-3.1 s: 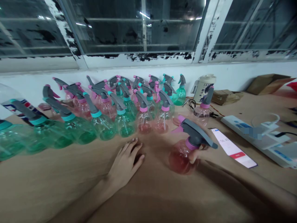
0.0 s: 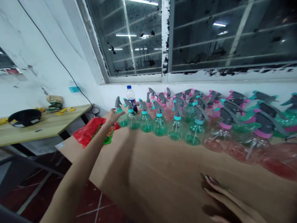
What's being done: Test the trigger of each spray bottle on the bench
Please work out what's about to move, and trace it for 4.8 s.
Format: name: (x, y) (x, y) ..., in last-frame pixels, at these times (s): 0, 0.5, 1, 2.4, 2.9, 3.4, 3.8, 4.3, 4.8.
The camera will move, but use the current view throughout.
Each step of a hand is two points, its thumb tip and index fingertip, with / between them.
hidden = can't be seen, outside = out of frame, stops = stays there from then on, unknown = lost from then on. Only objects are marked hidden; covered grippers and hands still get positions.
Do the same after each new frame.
green spray bottle: (121, 115) (106, 108) (180, 146) (220, 157) (220, 156) (225, 157) (223, 157) stops
left hand: (124, 112)/(117, 110) (108, 103)/(102, 107) (183, 148)/(173, 140) (227, 148)/(227, 140) (223, 148)/(227, 136) (233, 146)/(229, 148) (232, 149)/(230, 145) (233, 150)/(233, 145) (234, 150)/(237, 143)
right hand: (215, 216)/(203, 188) (216, 218)/(205, 188) (238, 206)/(228, 174) (234, 194)/(224, 160) (233, 190)/(224, 159) (232, 189)/(224, 160) (230, 187)/(223, 160) stops

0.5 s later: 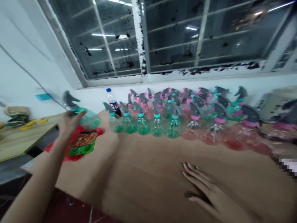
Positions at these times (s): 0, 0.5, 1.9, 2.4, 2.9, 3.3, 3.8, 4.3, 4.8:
green spray bottle: (84, 116) (158, 142) (188, 145) stops
left hand: (85, 110)/(79, 115) (161, 143)/(153, 138) (194, 137)/(194, 130) (192, 137)/(195, 127) (197, 135)/(195, 136) (197, 137)/(196, 134) (197, 138)/(198, 133) (198, 138)/(200, 132) (202, 136)/(198, 134)
right hand: (193, 197)/(184, 174) (208, 182)/(200, 159) (204, 173)/(197, 147) (204, 171)/(197, 147) stops

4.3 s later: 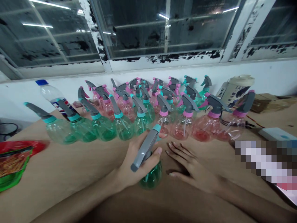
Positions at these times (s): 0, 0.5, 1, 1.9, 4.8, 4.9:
green spray bottle: (149, 164) (149, 164) (149, 163) (149, 166) (149, 174) (147, 172)
left hand: (161, 149)/(165, 138) (164, 148)/(161, 144) (162, 147)/(161, 138) (159, 146)/(160, 146) (155, 177)/(154, 149) (153, 177)/(153, 152)

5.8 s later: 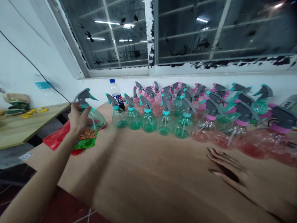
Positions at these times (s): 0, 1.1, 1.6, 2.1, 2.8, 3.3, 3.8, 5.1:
green spray bottle: (91, 115) (106, 108) stops
green spray bottle: (118, 114) (118, 114) (117, 114) (125, 133) (217, 164) (217, 163) (222, 163) hidden
left hand: (90, 108)/(82, 104) (99, 106)/(94, 103) (121, 107)/(114, 106) (133, 133)/(131, 123) (226, 162)/(221, 145) (228, 159)/(224, 145) (250, 170)/(237, 131) unknown
right hand: (218, 175)/(210, 157) (217, 172)/(209, 158) (217, 172)/(209, 157) (214, 170)/(206, 154) (215, 167)/(208, 152) (215, 167)/(209, 151) (217, 167)/(209, 152) (219, 166)/(213, 151)

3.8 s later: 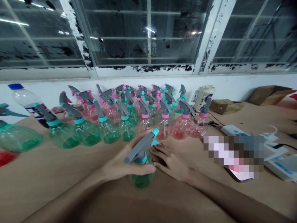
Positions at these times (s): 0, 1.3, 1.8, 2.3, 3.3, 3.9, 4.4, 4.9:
green spray bottle: (142, 166) hidden (144, 171) (144, 171) (143, 173) (141, 171) (141, 165) (139, 165)

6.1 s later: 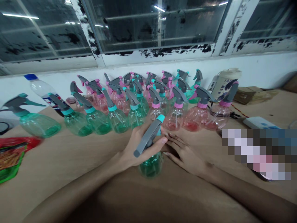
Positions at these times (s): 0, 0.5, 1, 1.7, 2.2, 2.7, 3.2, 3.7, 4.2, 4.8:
green spray bottle: (150, 153) (150, 154) (152, 154) hidden hidden (57, 123) (51, 120) stops
green spray bottle: (75, 120) (75, 120) (75, 120) (75, 120) (75, 120) (75, 120) (75, 120) (69, 128) (113, 175) (155, 174)
left hand: (164, 139)/(163, 136) (162, 152)/(159, 123) (158, 151)/(156, 139) unknown

